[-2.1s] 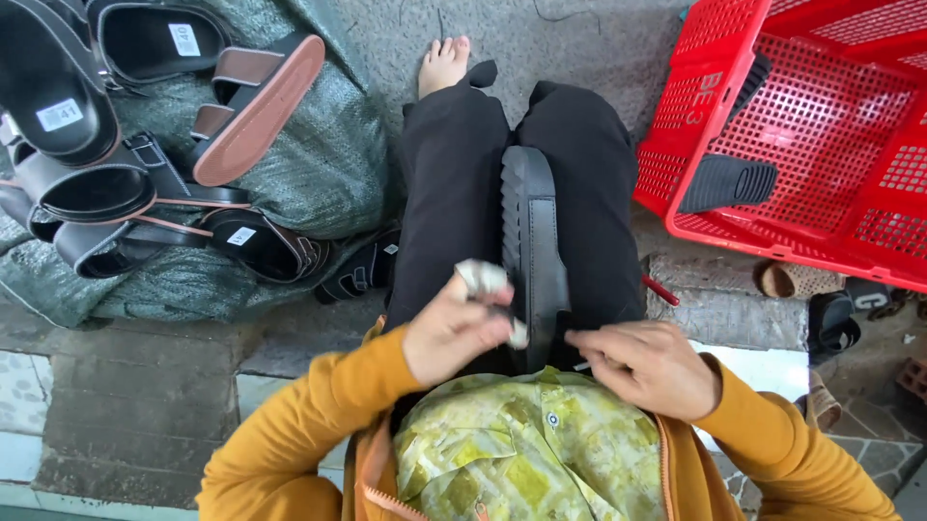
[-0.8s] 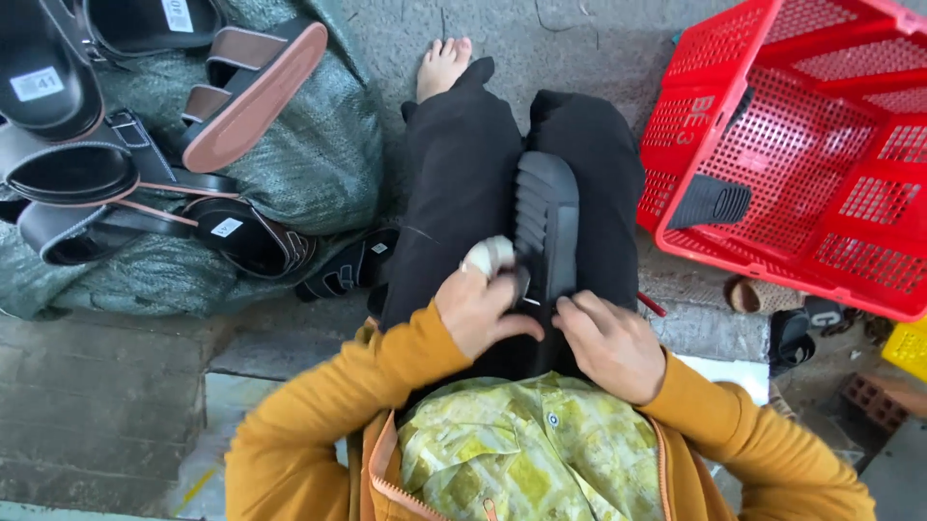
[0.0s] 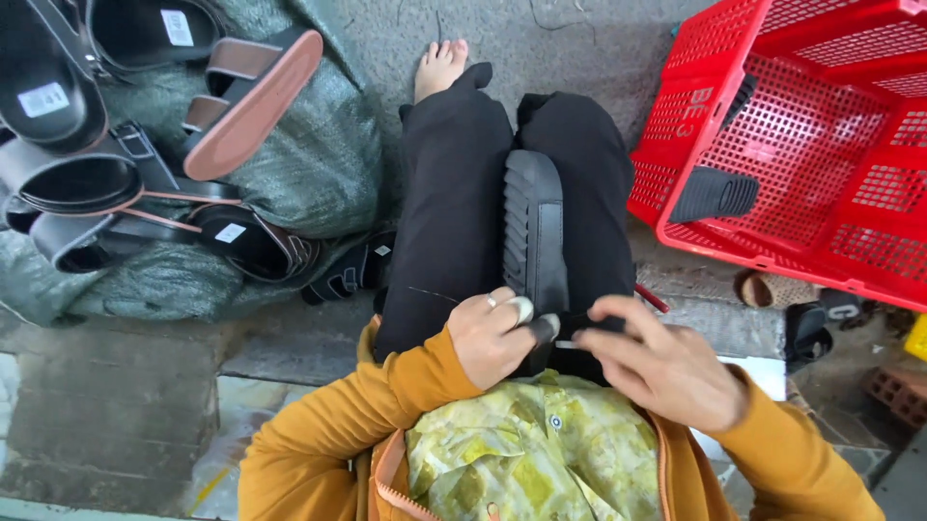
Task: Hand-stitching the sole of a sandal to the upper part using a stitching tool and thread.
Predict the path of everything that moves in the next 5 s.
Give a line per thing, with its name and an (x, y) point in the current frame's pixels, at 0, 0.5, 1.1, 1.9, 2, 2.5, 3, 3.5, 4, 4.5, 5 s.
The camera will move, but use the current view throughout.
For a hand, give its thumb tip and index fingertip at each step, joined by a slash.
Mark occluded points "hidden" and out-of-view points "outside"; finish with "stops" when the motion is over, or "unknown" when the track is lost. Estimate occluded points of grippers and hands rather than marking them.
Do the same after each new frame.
wooden-handled stitching awl: (594, 342) (636, 312) (584, 303) (565, 291) (560, 293) (578, 303) (552, 294) (650, 303) (762, 316) (728, 321) (611, 328)
thin black thread: (432, 292) (593, 300) (498, 254) (445, 262) (439, 263) (410, 267) (418, 273) (426, 279) (433, 281) (605, 295) (531, 253)
left hand: (543, 316)/(544, 320) (517, 328)/(483, 299) (446, 133)/(436, 126) (547, 314)/(520, 259) (538, 310)/(515, 261) (541, 336)/(519, 231) (513, 349)/(503, 330) (555, 314)/(534, 287) (534, 329)/(531, 327) (536, 337)/(511, 325) (504, 174)/(515, 235)
right hand: (602, 355)/(583, 342) (601, 340)/(619, 264) (579, 317)/(555, 291) (558, 301)/(548, 285) (554, 302)/(549, 283) (573, 315)/(548, 295) (547, 310)/(541, 288) (638, 314)/(602, 279) (806, 290)/(765, 277) (769, 309)/(757, 266) (583, 323)/(566, 312)

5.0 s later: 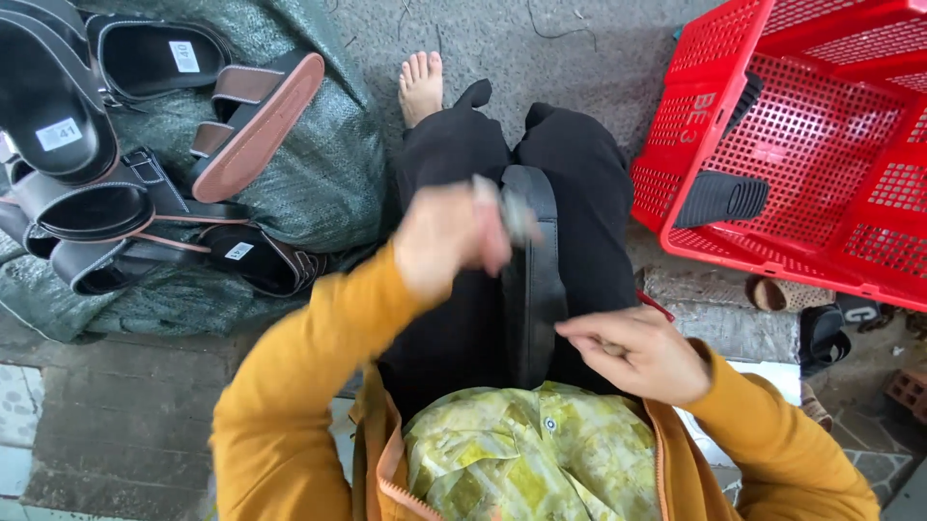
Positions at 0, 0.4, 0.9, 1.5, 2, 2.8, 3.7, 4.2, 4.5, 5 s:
wooden-handled stitching awl: (608, 346) (586, 309) (582, 309) (581, 307) (558, 307) (590, 340) (606, 338) (589, 302) (576, 300) (559, 296)
thin black thread: (524, 275) (496, 288) (432, 259) (420, 255) (420, 274) (420, 304) (526, 273) hidden hidden hidden
left hand: (494, 200)/(509, 258) (499, 258)/(483, 202) (537, 332)/(513, 266) (528, 328)/(516, 258) (527, 325)/(493, 296) (534, 317)/(543, 313) (508, 200)/(527, 251) (534, 312)/(517, 242) (538, 325)/(513, 248) (491, 321)/(515, 309)
right hand: (580, 340)/(563, 330) (591, 322)/(553, 298) (588, 322)/(557, 297) (598, 319)/(551, 295) (551, 320)/(547, 296) (608, 355)/(578, 337) (575, 331)/(560, 323) (586, 311)/(549, 289) (585, 319)/(551, 293) (559, 308)/(550, 283)

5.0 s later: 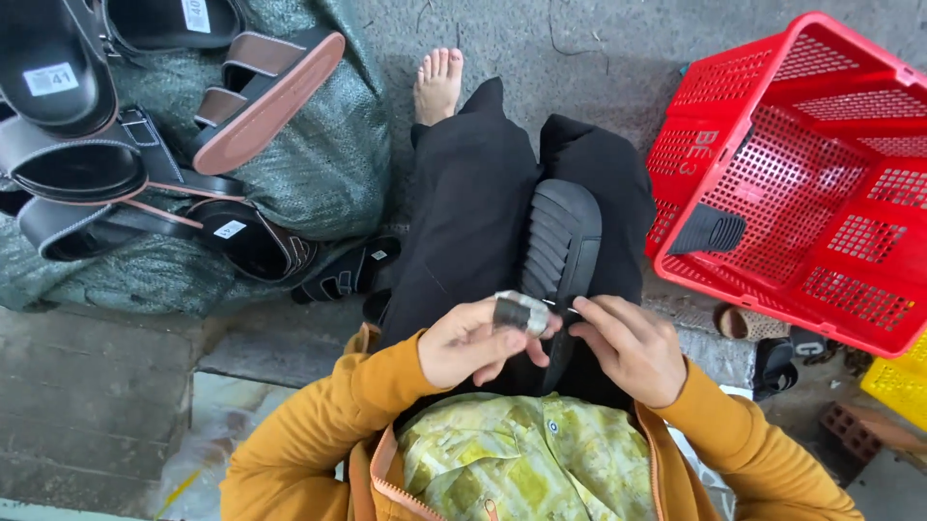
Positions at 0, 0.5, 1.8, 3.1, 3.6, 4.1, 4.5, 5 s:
wooden-handled stitching awl: (579, 313) (649, 340) (622, 315) (596, 306) (575, 305) (657, 321) (654, 338) (743, 324)
thin black thread: hidden (450, 294) (517, 255) (446, 229) (450, 263) (454, 296) (454, 293) (639, 309)
left hand: (522, 333)/(546, 323) (566, 317)/(587, 305) (486, 136)/(481, 106) (558, 330)/(554, 247) (529, 341)/(536, 334) (577, 329)/(588, 293) (562, 318)/(575, 317) (572, 347)/(564, 330)
right hand: (576, 324)/(574, 299) (649, 358)/(611, 331) (613, 329)/(596, 304) (590, 323)/(571, 292) (574, 319)/(570, 294) (643, 320)/(599, 301) (647, 341)/(606, 323) (773, 307)/(749, 275)

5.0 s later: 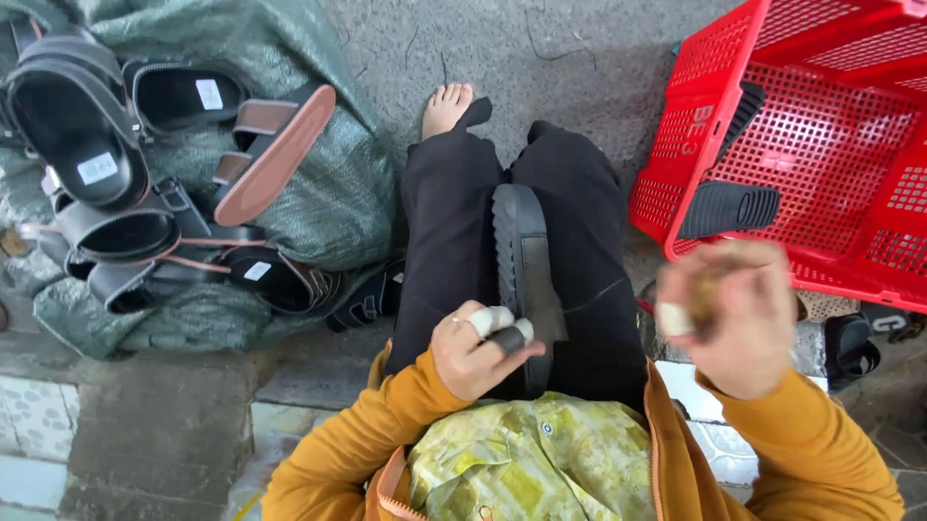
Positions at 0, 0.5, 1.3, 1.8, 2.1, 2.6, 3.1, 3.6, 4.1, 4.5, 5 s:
black sandal with ridged sole: (524, 288) (521, 283) (518, 285) (522, 283) (514, 285) (515, 285) (523, 288) (522, 280) (521, 348) (517, 287) (511, 282)
wooden-handled stitching awl: (704, 301) (593, 323) (582, 292) (549, 285) (538, 291) (577, 320) (623, 291) (586, 303) (591, 285) (580, 284) (570, 282)
thin black thread: (594, 298) (508, 268) (410, 247) (402, 254) (409, 268) (422, 291) (565, 282) (498, 220) (457, 220) (425, 220) (388, 219)
left hand: (533, 343)/(524, 327) (474, 198)/(484, 250) (526, 310)/(492, 256) (533, 309)/(493, 261) (497, 325)/(500, 314) (529, 313)/(511, 323) (515, 328)/(474, 287) (481, 104)/(505, 158) (403, 146)/(341, 76) (484, 295)/(481, 212) (512, 296)/(485, 248)
right hand: (727, 279)/(706, 251) (567, 319)/(551, 313) (575, 304)/(541, 279) (554, 297)/(545, 280) (543, 304)/(535, 285) (594, 328)/(562, 317) (647, 282)/(646, 238) (561, 298)/(547, 291) (590, 298)/(585, 296) (574, 284)/(538, 269) (568, 299)/(534, 269)

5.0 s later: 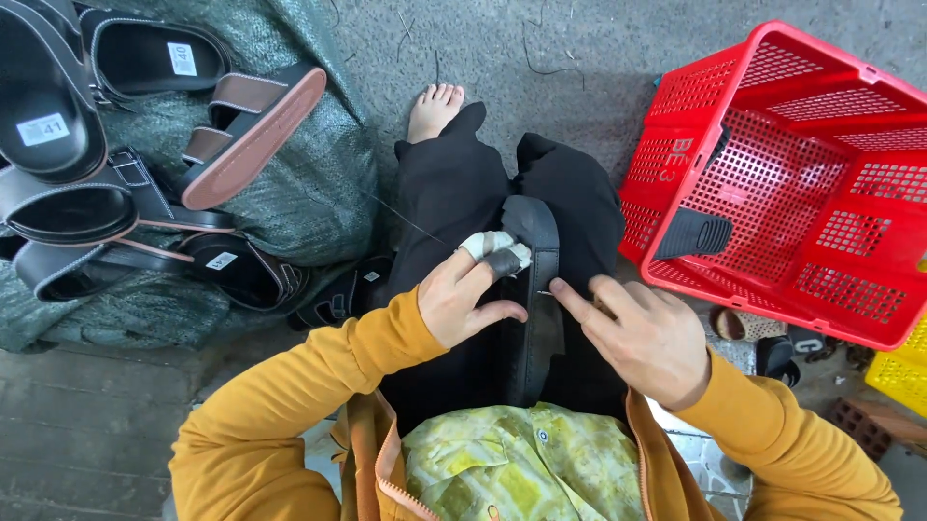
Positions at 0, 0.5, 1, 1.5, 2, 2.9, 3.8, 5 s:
wooden-handled stitching awl: (588, 301) (556, 294) (596, 303) (620, 336) (610, 339) (594, 294) (598, 298) (608, 312)
thin black thread: (411, 224) (422, 248) (433, 270) (444, 292) (437, 275) (425, 243) hidden hidden
left hand: (537, 313)/(512, 262) (528, 309)/(497, 283) (534, 294)/(513, 287) (545, 331)/(524, 346) (517, 276)/(547, 273) (549, 307)/(516, 263) (511, 294)/(505, 251) (491, 126)/(492, 159)
right hand: (583, 317)/(553, 285) (554, 309)/(547, 287) (586, 319)/(551, 294) (616, 349)/(600, 313) (580, 334)/(570, 322) (591, 310)/(565, 284) (585, 306)/(554, 281) (583, 303)/(565, 298)

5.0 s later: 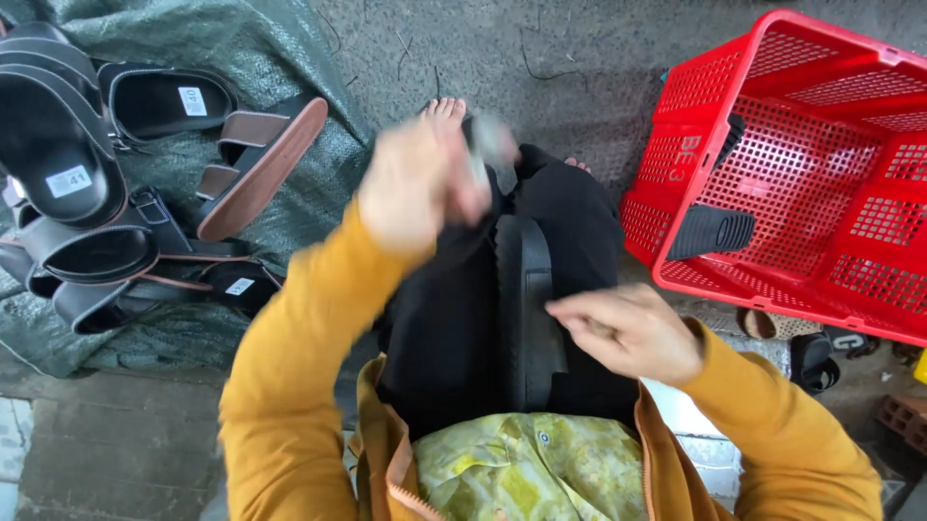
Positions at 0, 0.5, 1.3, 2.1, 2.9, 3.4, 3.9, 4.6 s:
wooden-handled stitching awl: (597, 329) (583, 297) (557, 297) (571, 315) (590, 311) (592, 286) (553, 283) (595, 313)
thin black thread: hidden hidden hidden (440, 305) (495, 224) (425, 218) hidden hidden
left hand: (463, 156)/(469, 185) (520, 313)/(502, 249) (511, 352)/(509, 337) (534, 332)/(519, 340) (462, 93)/(482, 126) (529, 302)/(509, 251) (522, 303)/(488, 289) (541, 292)/(543, 298)
right hand: (572, 320)/(553, 315) (579, 309)/(546, 287) (552, 309)/(545, 283) (580, 329)/(560, 316) (566, 298)/(546, 293) (584, 297)/(553, 280) (560, 291)/(546, 276) (617, 328)/(585, 306)

